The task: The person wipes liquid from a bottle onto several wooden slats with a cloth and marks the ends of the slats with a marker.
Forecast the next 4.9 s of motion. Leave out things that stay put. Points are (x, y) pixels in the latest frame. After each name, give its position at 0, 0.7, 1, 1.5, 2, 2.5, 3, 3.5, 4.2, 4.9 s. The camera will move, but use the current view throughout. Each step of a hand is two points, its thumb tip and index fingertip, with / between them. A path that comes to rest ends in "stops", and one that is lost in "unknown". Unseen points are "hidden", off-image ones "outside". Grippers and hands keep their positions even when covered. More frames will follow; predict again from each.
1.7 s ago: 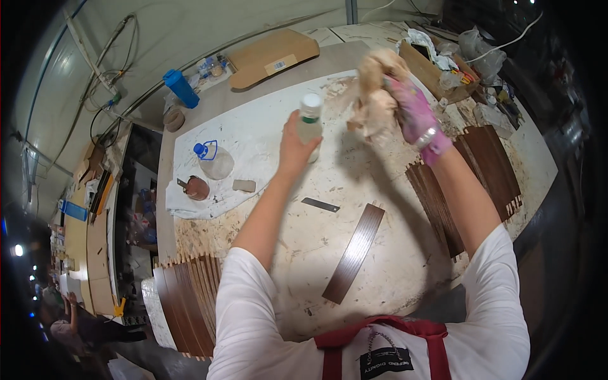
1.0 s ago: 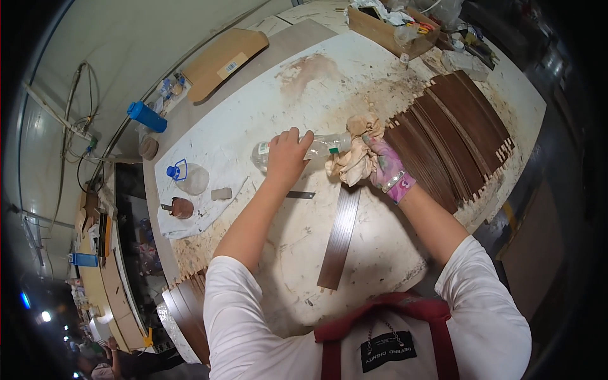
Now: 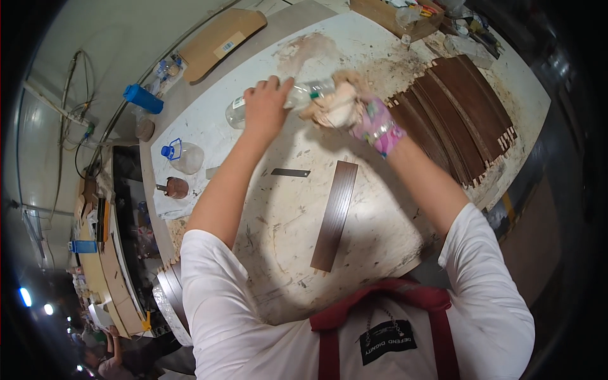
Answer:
clear plastic bottle with white cap and green label: (275, 103) (247, 107) stops
stained beige cloth: (337, 104) (366, 123) (330, 177) (345, 136) (338, 143) (366, 136) (376, 144) (306, 280) (309, 233) (304, 242)
dark brown wooden slat: (334, 217) (334, 217) (334, 221) (338, 213) (337, 213) (334, 218) (334, 218) (327, 234) stops
left hand: (286, 106)/(292, 82) (243, 109)/(217, 99) (335, 248)/(315, 222) (336, 254)/(322, 230) (336, 254)/(322, 229) (332, 267)/(288, 246) (330, 260)/(301, 243) (300, 270)/(318, 265) (304, 270)/(325, 265) (304, 270)/(325, 265)
right hand: (351, 86)/(337, 87) (374, 99)/(365, 100) (345, 165)/(337, 157) (350, 151)/(348, 143) (345, 149)/(347, 139) (364, 137)/(363, 129) (378, 149)/(378, 138) (330, 262)/(321, 258) (329, 238)/(325, 233) (315, 246)/(313, 240)

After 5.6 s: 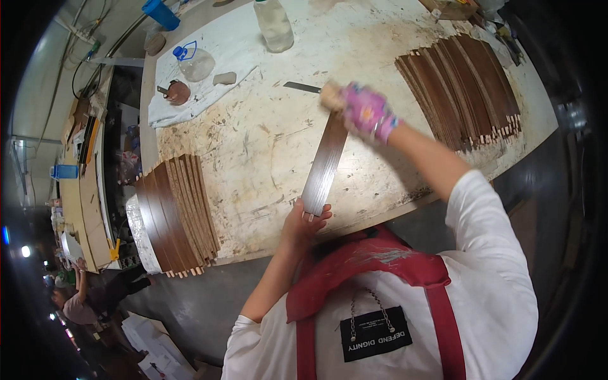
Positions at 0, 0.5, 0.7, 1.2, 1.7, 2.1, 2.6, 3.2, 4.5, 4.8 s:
stained beige cloth: (334, 98) (354, 106) (353, 106) (354, 107) (361, 101) (344, 94) (339, 90) (356, 89) (389, 111) (379, 110)
dark brown wooden slat: (326, 161) (325, 159) (325, 160) (322, 161) (325, 158) (325, 159) (324, 157) (325, 161) (140, 230) (147, 229)
left hand: (297, 200)/(318, 202) (325, 161)/(322, 141) (329, 160)/(327, 142) (346, 139)/(342, 118) (329, 158)/(309, 130) (316, 199)/(300, 175) (317, 198)/(300, 174) (317, 196)/(300, 173) (166, 249)/(152, 244) (166, 255)/(146, 248)
right hand: (344, 108)/(341, 104) (359, 113)/(362, 105) (360, 113)/(363, 104) (360, 114)/(365, 104) (362, 103)/(368, 96) (348, 104)/(350, 101) (341, 105)/(343, 94) (355, 93)/(359, 90) (388, 98)/(390, 87) (378, 103)/(372, 102)

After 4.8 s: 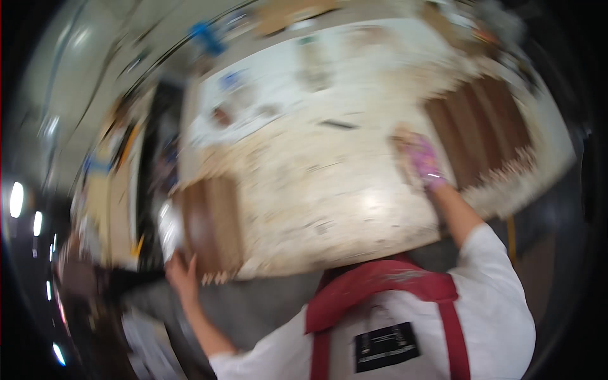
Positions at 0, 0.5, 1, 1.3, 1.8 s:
stained beige cloth: (405, 150) (414, 222) (442, 216) (437, 160) (377, 128)
dark brown wooden slat: (442, 145) (442, 145) (404, 146) (363, 168) (355, 177)
left hand: (191, 258)/(174, 248) (421, 160)/(416, 174) (378, 165)/(378, 172) (332, 191)/(320, 181) (344, 214)/(319, 186)
right hand: (403, 144)/(399, 143) (416, 233)/(417, 221) (447, 227)/(448, 213) (437, 161)/(436, 149) (377, 143)/(376, 135)

